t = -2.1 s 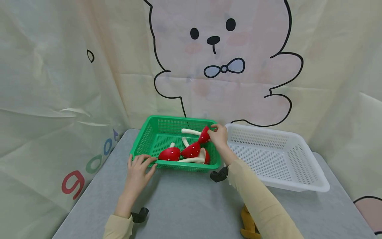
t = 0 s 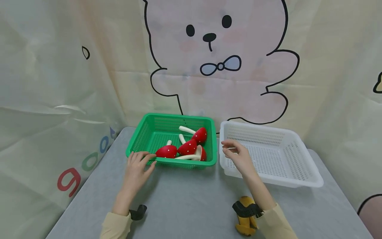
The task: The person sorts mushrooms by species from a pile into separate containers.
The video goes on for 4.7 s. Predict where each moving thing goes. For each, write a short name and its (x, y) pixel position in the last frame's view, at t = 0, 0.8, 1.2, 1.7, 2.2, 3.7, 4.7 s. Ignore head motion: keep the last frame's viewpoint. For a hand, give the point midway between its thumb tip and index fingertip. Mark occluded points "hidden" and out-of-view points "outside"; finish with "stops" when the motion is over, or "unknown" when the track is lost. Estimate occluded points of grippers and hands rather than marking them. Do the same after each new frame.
left hand: (157, 161) (183, 170) (199, 177) (218, 189) (232, 197) (254, 235) (252, 234)
right hand: (224, 147) (250, 165) (262, 172) (275, 175) (284, 177) (293, 181) (292, 182)

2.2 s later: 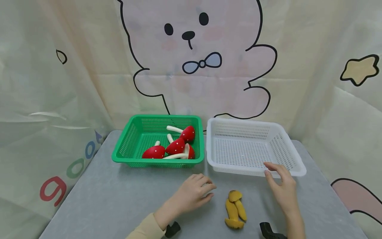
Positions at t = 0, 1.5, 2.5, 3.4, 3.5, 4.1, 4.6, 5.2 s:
yellow mushroom with thick stem: (233, 215) (236, 218) (235, 218) (236, 211) (235, 209) (236, 192) (237, 172) (240, 158)
left hand: (218, 193) (241, 228) (240, 227) (241, 220) (241, 217) (241, 198) (242, 177) (244, 162)
right hand: (268, 169) (277, 173) stops

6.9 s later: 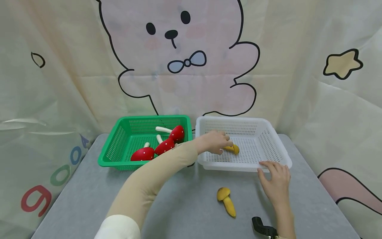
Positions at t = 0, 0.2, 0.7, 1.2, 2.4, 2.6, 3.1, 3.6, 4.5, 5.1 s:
yellow mushroom with slender stem: (227, 201) (227, 201) (227, 201) (227, 201) (227, 202) (228, 202) (227, 202) (227, 194) (230, 177) (231, 156)
left hand: (230, 152) (232, 154) (239, 161) (243, 183) (237, 211) (236, 211) (234, 211) (233, 203) (238, 186) (238, 163)

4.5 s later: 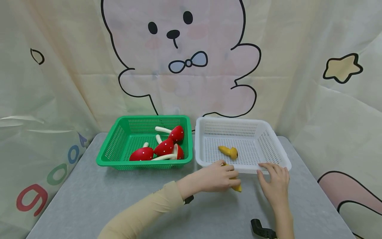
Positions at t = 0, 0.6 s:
yellow mushroom with slender stem: (230, 178) (232, 157)
left hand: (238, 188) (238, 164)

